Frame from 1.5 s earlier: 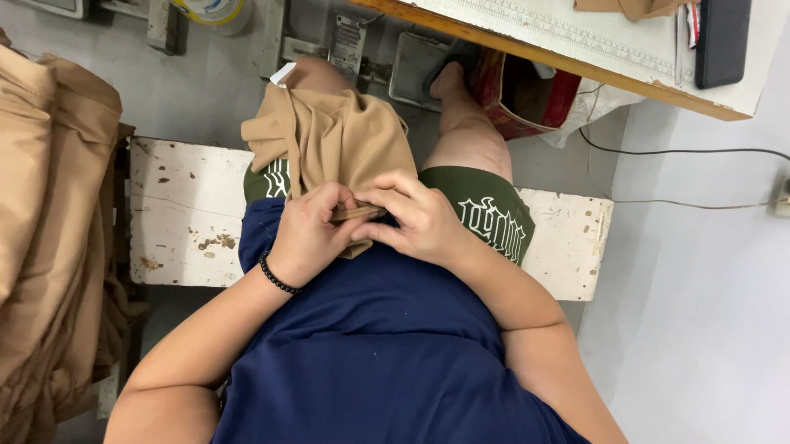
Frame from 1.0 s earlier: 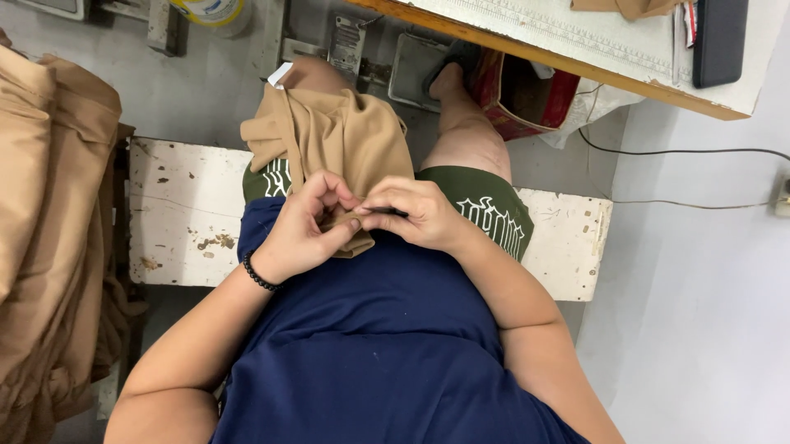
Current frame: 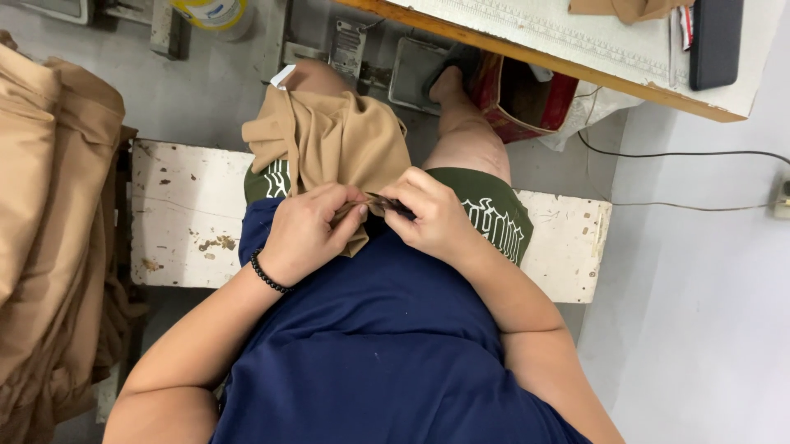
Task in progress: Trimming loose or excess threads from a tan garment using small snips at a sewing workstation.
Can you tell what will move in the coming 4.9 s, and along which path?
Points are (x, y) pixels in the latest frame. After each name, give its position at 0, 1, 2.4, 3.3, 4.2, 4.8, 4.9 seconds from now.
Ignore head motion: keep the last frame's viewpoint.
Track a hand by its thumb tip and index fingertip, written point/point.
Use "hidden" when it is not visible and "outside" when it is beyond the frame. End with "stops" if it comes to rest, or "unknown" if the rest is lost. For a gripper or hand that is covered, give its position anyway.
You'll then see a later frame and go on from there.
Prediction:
black thread snips: (397, 208) (406, 207) (428, 186) (389, 214) (393, 208) stops
left hand: (363, 204)/(360, 201) (363, 211)/(361, 209) (341, 216)/(326, 220) (353, 215)/(349, 212) (352, 212)/(354, 214) (354, 205)/(363, 207) (352, 203)/(360, 206)
right hand: (383, 199)/(378, 191) (386, 204)/(380, 195) (414, 186)/(409, 182) (365, 213)/(364, 194) (373, 202)/(369, 198) (359, 212)/(363, 196) (364, 204)/(364, 199)

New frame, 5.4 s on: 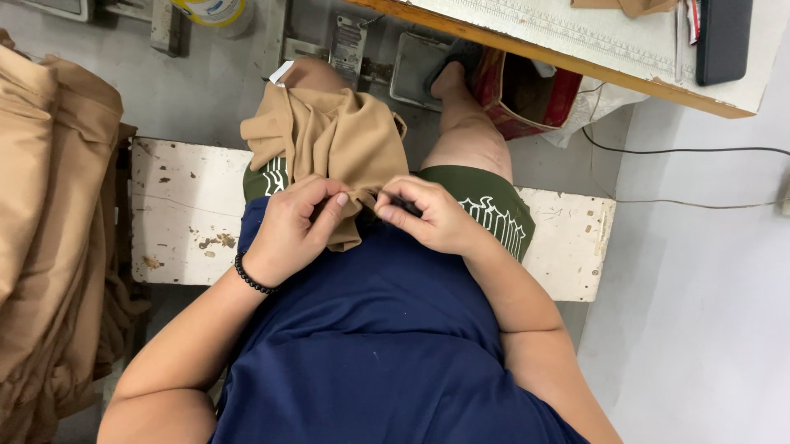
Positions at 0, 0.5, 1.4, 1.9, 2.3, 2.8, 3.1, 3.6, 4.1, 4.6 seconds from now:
black thread snips: (406, 206) (392, 191) (397, 199) (395, 184) (439, 157) (482, 128) (503, 119) (535, 110) (567, 109) (580, 102)
bunch of tan threads: hidden hidden hidden hidden (414, 195) (429, 185) (437, 180) (447, 180) (455, 179) (461, 174)
left hand: (342, 193)/(351, 198) (360, 225)/(359, 218) (356, 209)/(355, 204) (367, 222)/(356, 223) (359, 229)/(355, 208) (351, 223)/(333, 227) (353, 227)/(345, 217) (347, 232)/(331, 237) (343, 234)/(323, 240) (333, 242)/(317, 248)
right hand: (378, 210)/(379, 211) (371, 202)/(370, 210) (382, 193)/(379, 188) (379, 194)/(379, 200) (423, 169)/(418, 168) (459, 147)/(454, 143) (480, 138)/(478, 135) (504, 131)/(504, 128) (534, 130)/(536, 126) (550, 121)/(553, 117)

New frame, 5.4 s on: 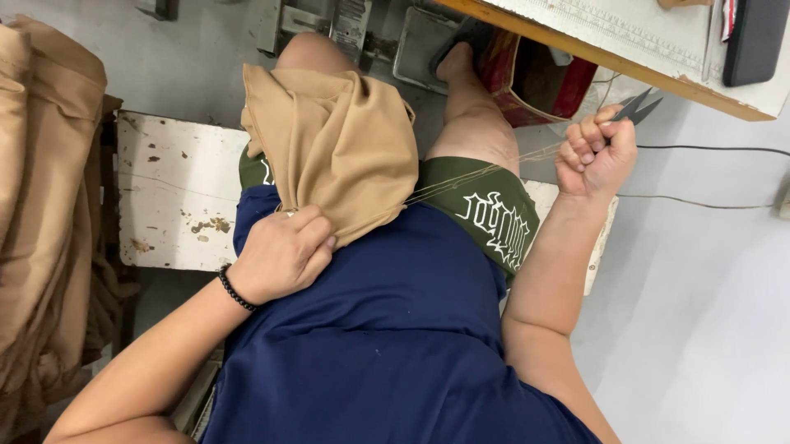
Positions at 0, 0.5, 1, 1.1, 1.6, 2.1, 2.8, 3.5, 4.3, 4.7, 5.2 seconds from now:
black thread snips: (632, 111) (692, 117) (627, 135) (533, 154) (423, 189) (400, 220) (399, 220) (400, 209) (435, 199) (408, 223) (415, 190)
bunch of tan threads: (484, 171) (500, 172) (481, 190) (454, 178) hidden hidden hidden hidden (397, 210) hidden hidden
left hand: (339, 238)/(320, 244) (316, 238)/(305, 244) (352, 237)/(335, 220) (363, 228)/(356, 217) (364, 223)/(367, 220) (363, 212)/(368, 212) (361, 216)/(367, 213) (365, 214)/(371, 210) (370, 222)/(371, 220) (370, 223)/(369, 221) (364, 227)/(372, 220)
right hand: (601, 122)/(607, 124) (661, 121)/(669, 120) (598, 148)/(606, 150) (509, 169)/(515, 168) (388, 209)/(404, 200) (395, 221)/(381, 205) (391, 222)/(379, 206) (388, 210)/(385, 227) (414, 203)/(413, 196) (391, 216)/(387, 216) (401, 216)/(396, 218)

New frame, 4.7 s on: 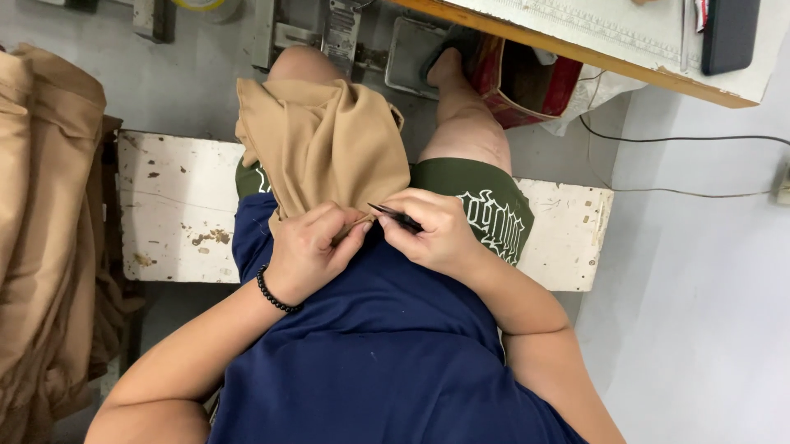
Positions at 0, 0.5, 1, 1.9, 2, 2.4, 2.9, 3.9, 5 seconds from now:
tan garment: (327, 148) (327, 149) (331, 149) (331, 147) (327, 150) (327, 151) (327, 151) (328, 152) (307, 159)
black thread snips: (397, 218) (404, 187) (400, 189) (403, 182) (399, 192) (409, 175) (430, 157) (418, 155) hidden
bunch of tan threads: hidden hidden hidden hidden hidden hidden (414, 182) hidden (426, 198)
left hand: (362, 222)/(360, 219) (354, 225)/(362, 217) (363, 237)/(362, 227) (365, 220)/(363, 206) (355, 225)/(352, 210) (342, 217)/(326, 212) (328, 212)/(320, 211) (350, 240)/(342, 221) (294, 199)/(297, 196)
right hand: (380, 213)/(376, 213) (391, 214)/(387, 215) (381, 198)/(383, 200) (381, 173)/(396, 180) (385, 180)/(391, 188) (410, 148)/(409, 167) (442, 129)/(439, 142) (391, 161)/(389, 150) (760, 168)/(748, 130)

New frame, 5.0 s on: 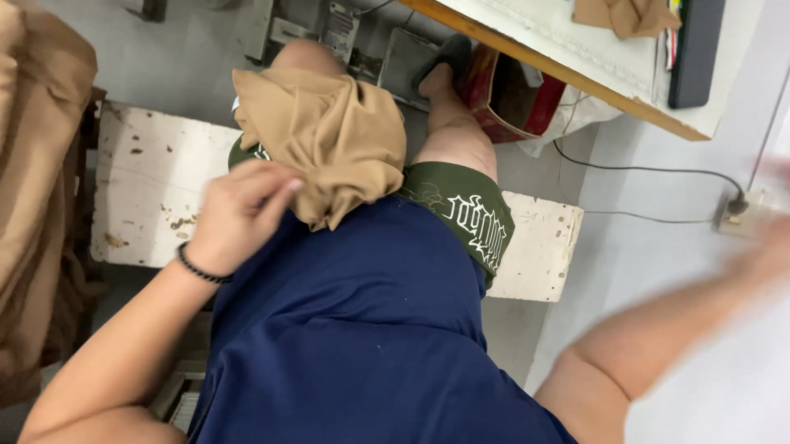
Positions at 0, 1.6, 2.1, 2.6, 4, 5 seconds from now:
tan garment: (323, 142) (324, 127) (334, 168) stops
black thread snips: hidden hidden hidden outside outside (586, 3)
bunch of tan threads: (426, 195) hidden hidden (668, 247) outside hidden
left hand: (297, 184)/(300, 182) (310, 187)/(305, 182) (453, 194)/(451, 190) (721, 218)/outside outside (269, 147)/(260, 145)

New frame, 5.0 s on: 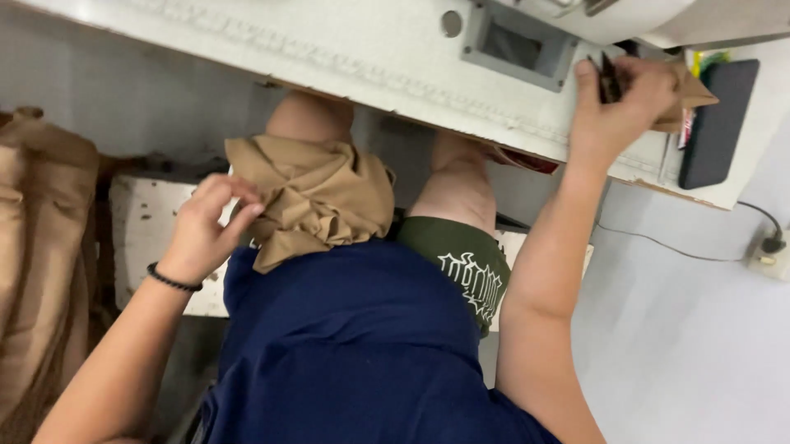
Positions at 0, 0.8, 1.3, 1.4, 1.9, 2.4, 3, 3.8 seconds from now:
tan garment: (315, 197) (327, 165) (318, 167) (318, 162) (306, 152) (299, 147) (308, 141) (306, 146)
black thread snips: (609, 79) (655, 93) (655, 93) (655, 93) (655, 93) (655, 93) hidden hidden
left hand: (257, 204)/(249, 200) (355, 212)/(350, 153) (391, 205)/(390, 194) (377, 204)/(376, 199) (362, 206)/(346, 200) (339, 195)/(317, 153) (346, 184)/(328, 146) (351, 189)/(333, 156)
right hand: (590, 59)/(621, 61) (374, 186)/(386, 178) (434, 175)/(428, 183) (500, 140)/(497, 145) (396, 163)/(397, 138) (597, 110)/(589, 106) (599, 97)/(584, 88) (599, 97)/(585, 88)

